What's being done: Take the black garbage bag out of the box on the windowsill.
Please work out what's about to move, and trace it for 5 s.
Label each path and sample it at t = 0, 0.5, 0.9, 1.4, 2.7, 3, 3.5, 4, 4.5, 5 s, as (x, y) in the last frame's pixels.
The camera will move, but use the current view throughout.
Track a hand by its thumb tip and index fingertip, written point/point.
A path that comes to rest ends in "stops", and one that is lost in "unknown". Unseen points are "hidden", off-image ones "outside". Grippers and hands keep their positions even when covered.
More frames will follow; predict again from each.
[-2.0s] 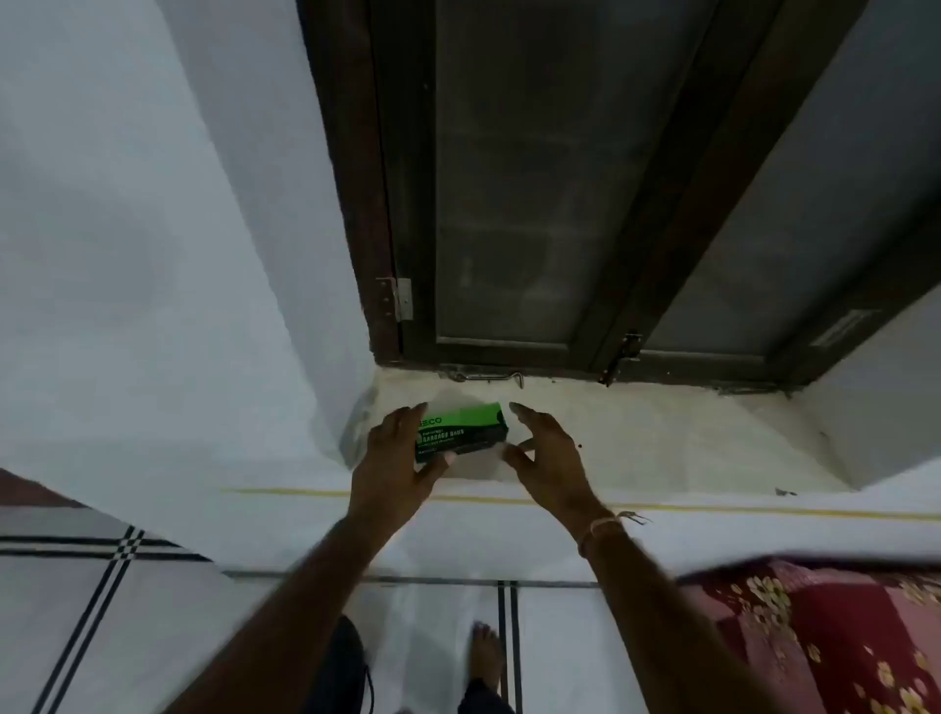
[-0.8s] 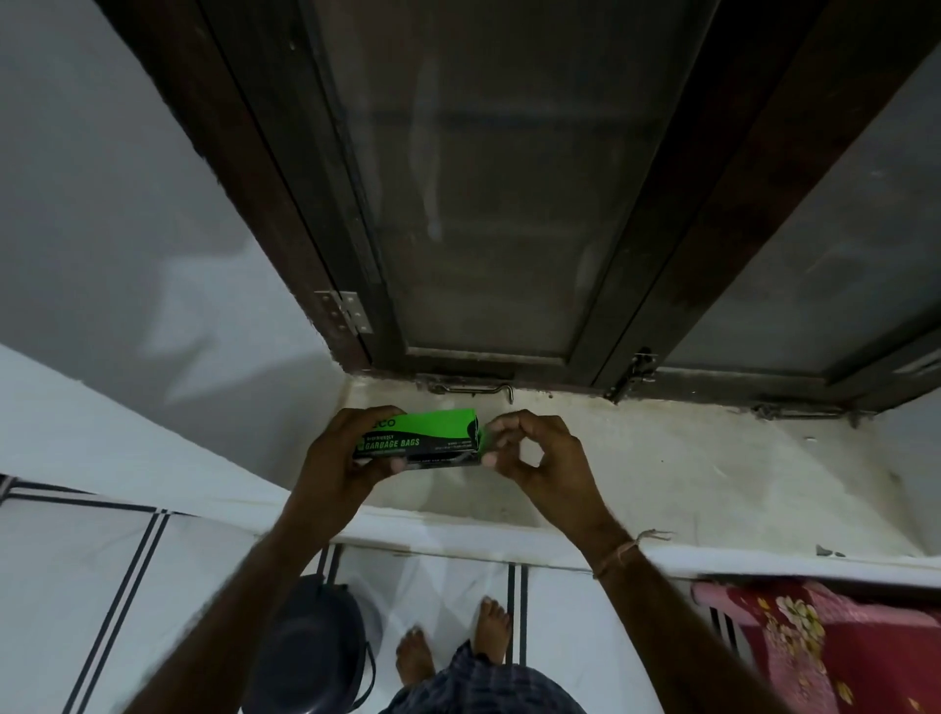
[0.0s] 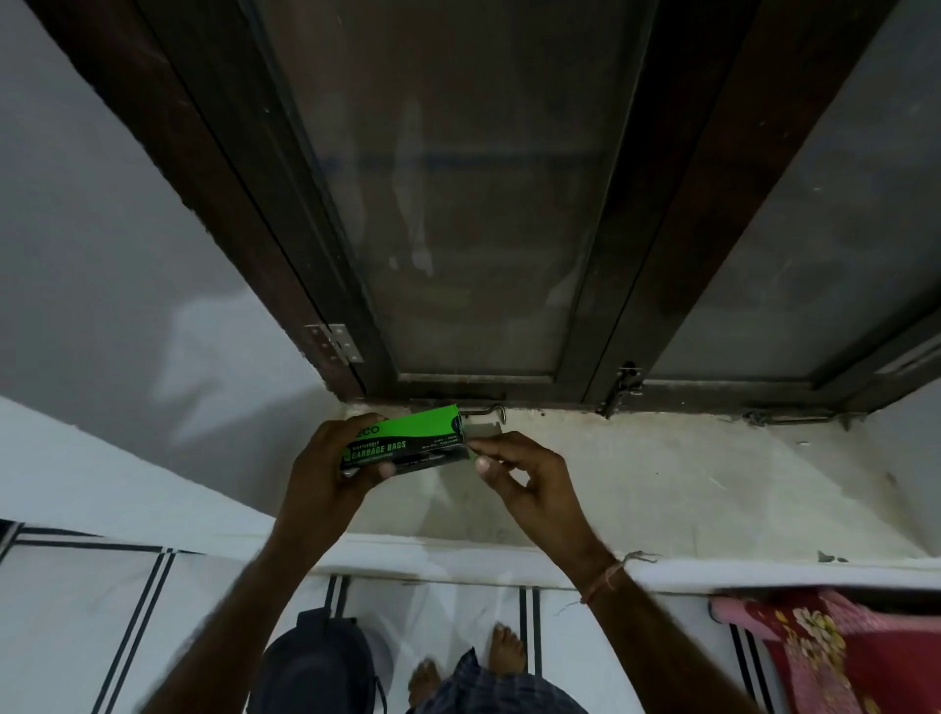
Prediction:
green and black garbage bag box: (407, 442) (431, 432) (419, 435) (397, 452) (393, 455) (397, 455) (396, 445) (401, 444) (403, 440) (427, 453)
roll of black garbage bags: hidden hidden hidden hidden hidden (467, 458) (462, 449) (466, 448) (486, 443) (524, 458)
left hand: (391, 465)/(387, 418) (412, 453)/(414, 400) (402, 454)/(408, 407) (364, 473)/(384, 436) (361, 468)/(383, 430) (366, 474)/(386, 434) (365, 467)/(384, 426) (380, 460)/(391, 424) (390, 459)/(395, 419) (413, 466)/(406, 434)
right hand: (478, 460)/(471, 442) (483, 454)/(479, 417) (487, 446)/(481, 427) (457, 459)/(458, 426) (469, 460)/(467, 445) (463, 462)/(467, 460) (470, 450)/(471, 448) (474, 458)/(475, 458) (487, 437)/(500, 422) (548, 461)/(547, 448)

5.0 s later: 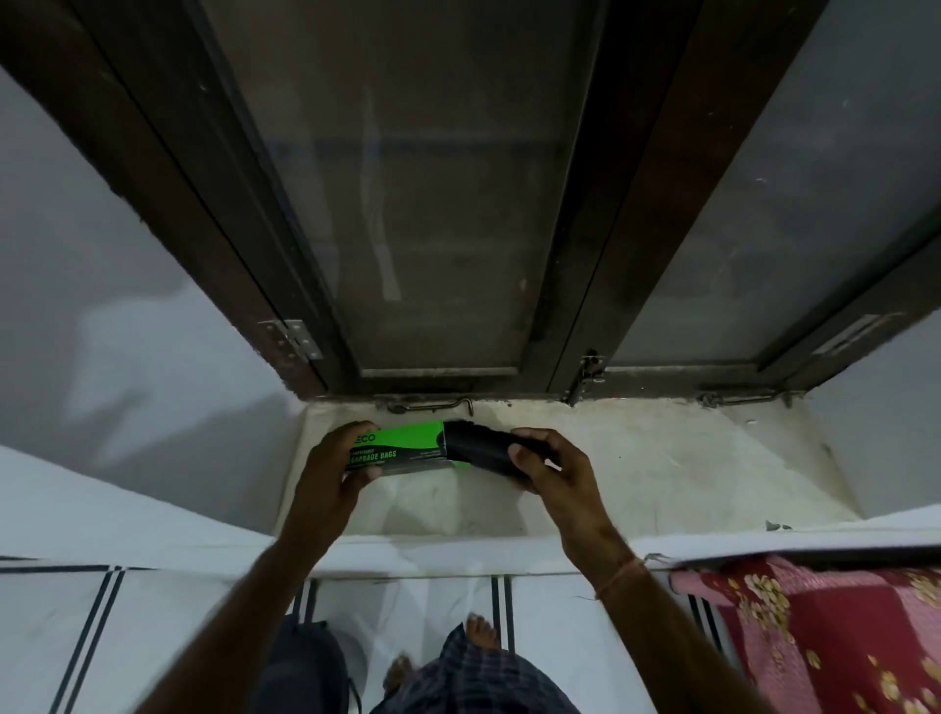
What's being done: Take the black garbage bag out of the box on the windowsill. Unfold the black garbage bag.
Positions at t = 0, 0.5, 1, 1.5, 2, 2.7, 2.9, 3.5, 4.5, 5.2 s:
roll of black garbage bags: (493, 449) (471, 450) (410, 529) (322, 615) (284, 645) (246, 648) (237, 661) (219, 664) (237, 666) (308, 616)
black garbage bag: hidden hidden hidden (390, 601) (362, 641) (337, 628) (318, 647) (306, 645) (330, 671) (388, 631)
left hand: (381, 463)/(372, 430) (418, 450)/(387, 409) (372, 494)/(409, 475) (339, 561)/(373, 550) (305, 599)/(336, 560) (268, 595)/(317, 569) (254, 602)/(306, 577) (230, 605)/(290, 590) (249, 608)/(299, 587) (305, 527)/(343, 564)
right hand: (517, 451)/(515, 438) (499, 462)/(498, 448) (435, 485)/(424, 482) (371, 537)/(388, 504) (346, 577)/(341, 580) (372, 559)/(360, 590) (321, 573)/(312, 599) (329, 577)/(330, 610) (310, 633)/(317, 635) (365, 557)/(362, 576)

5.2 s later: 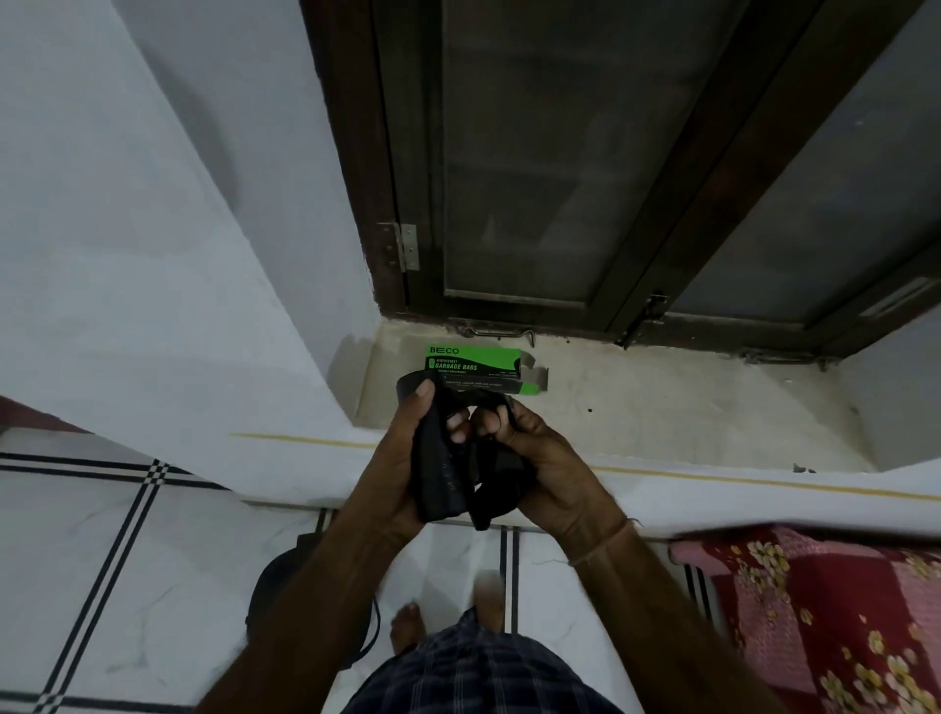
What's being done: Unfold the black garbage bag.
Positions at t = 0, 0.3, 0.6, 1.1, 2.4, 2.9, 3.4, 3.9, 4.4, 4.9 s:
green and black garbage bag box: (473, 368) (473, 368) (473, 368) (473, 368) (470, 368) (465, 368) (477, 367) (478, 382) (477, 390) (470, 389)
roll of black garbage bags: (432, 449) (445, 449) (451, 455) (456, 447) (550, 373) (572, 382) (566, 371) (548, 362) hidden hidden
black garbage bag: (498, 468) (519, 450) (524, 451) (529, 451) (595, 459) (631, 449) (615, 437) (585, 426) (580, 410) (578, 409)
left hand: (433, 380)/(463, 413) (472, 392)/(480, 415) (489, 401)/(494, 415) (458, 380)/(466, 405) (506, 363)/(473, 339) (467, 381)/(464, 340) (477, 379)/(480, 336) (493, 394)/(478, 357) (491, 404)/(473, 368) (479, 406)/(465, 365)
right hand: (482, 409)/(477, 426) (514, 379)/(469, 413) (495, 398)/(488, 418) (522, 388)/(519, 398) (586, 380)/(573, 370) (608, 379)/(597, 378) (593, 366)/(583, 365) (564, 373)/(562, 359) (547, 391)/(558, 364) (550, 393)/(561, 365)

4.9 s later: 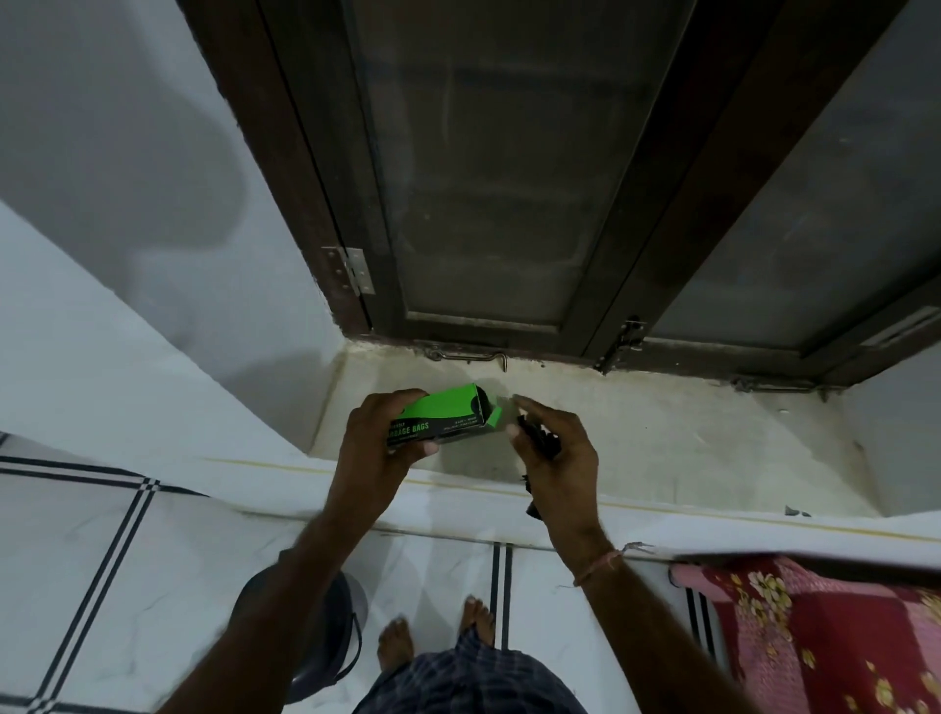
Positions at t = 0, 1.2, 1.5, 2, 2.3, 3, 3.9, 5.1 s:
green and black garbage bag box: (437, 417) (436, 410) (434, 414) (433, 427) (428, 426) (433, 429) (425, 417) (392, 466)
black garbage bag: (540, 448) (525, 440) (529, 440) (546, 456) (545, 457) (518, 462) (477, 456) outside
left hand: (433, 443)/(421, 396) (433, 437)/(420, 390) (429, 439)/(421, 394) (428, 453)/(426, 405) (424, 450)/(422, 404) (429, 454)/(426, 407) (426, 433)/(403, 407) outside
right hand: (510, 429)/(523, 399) (497, 419)/(497, 397) (493, 416)/(491, 384) (492, 428)/(497, 421) (497, 422)/(497, 422) (487, 421)/(493, 421) (470, 408)/(465, 402) outside

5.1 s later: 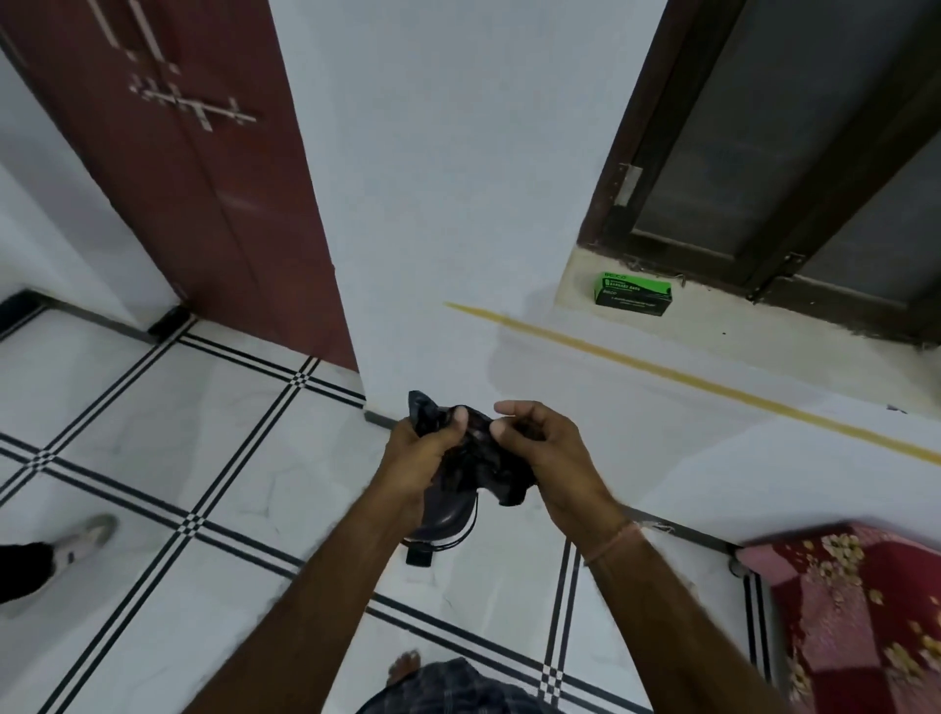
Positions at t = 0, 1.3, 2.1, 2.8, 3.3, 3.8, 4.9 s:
black garbage bag: (473, 453) (513, 511) (512, 517) (506, 569) (509, 538) (504, 570) (450, 511)
left hand: (465, 409)/(471, 420) (491, 490)/(442, 466) (496, 470)/(514, 481) (501, 501)/(504, 497) (466, 488)/(449, 488) (503, 503)/(520, 519) (456, 462)/(463, 474)
right hand: (494, 426)/(494, 413) (562, 481)/(548, 485) (557, 479)/(546, 489) (537, 499)/(521, 499) (528, 503)/(538, 521) (504, 533)/(534, 550) (479, 414)/(470, 430)

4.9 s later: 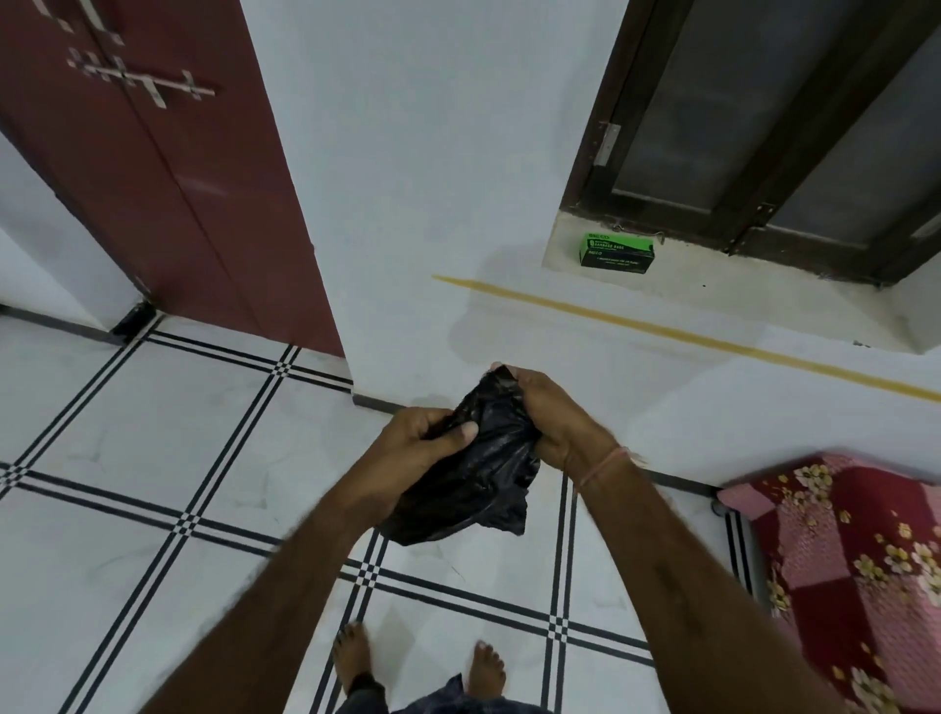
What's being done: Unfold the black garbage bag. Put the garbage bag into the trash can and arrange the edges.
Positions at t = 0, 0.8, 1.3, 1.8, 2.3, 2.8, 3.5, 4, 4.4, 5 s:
black garbage bag: (473, 468) (374, 424) (360, 403) (346, 331) (352, 433) (349, 404) (428, 414) (435, 460) (452, 463) (421, 457)
left hand: (476, 420)/(481, 432) (324, 378)/(359, 392) (269, 374)/(302, 379) (266, 319)/(276, 286) (294, 421)/(304, 384) (287, 407)/(275, 364) (425, 448)/(412, 424) (417, 462)/(419, 451) (439, 470)/(441, 465) (384, 443)/(387, 437)
right hand: (490, 374)/(484, 389) (430, 389)/(409, 399) (459, 395)/(448, 393) (433, 323)/(431, 310) (425, 439)/(433, 405) (427, 402)/(464, 373) (477, 436)/(501, 417) (483, 468)/(485, 468) (469, 461)/(492, 454) (456, 466)/(475, 444)

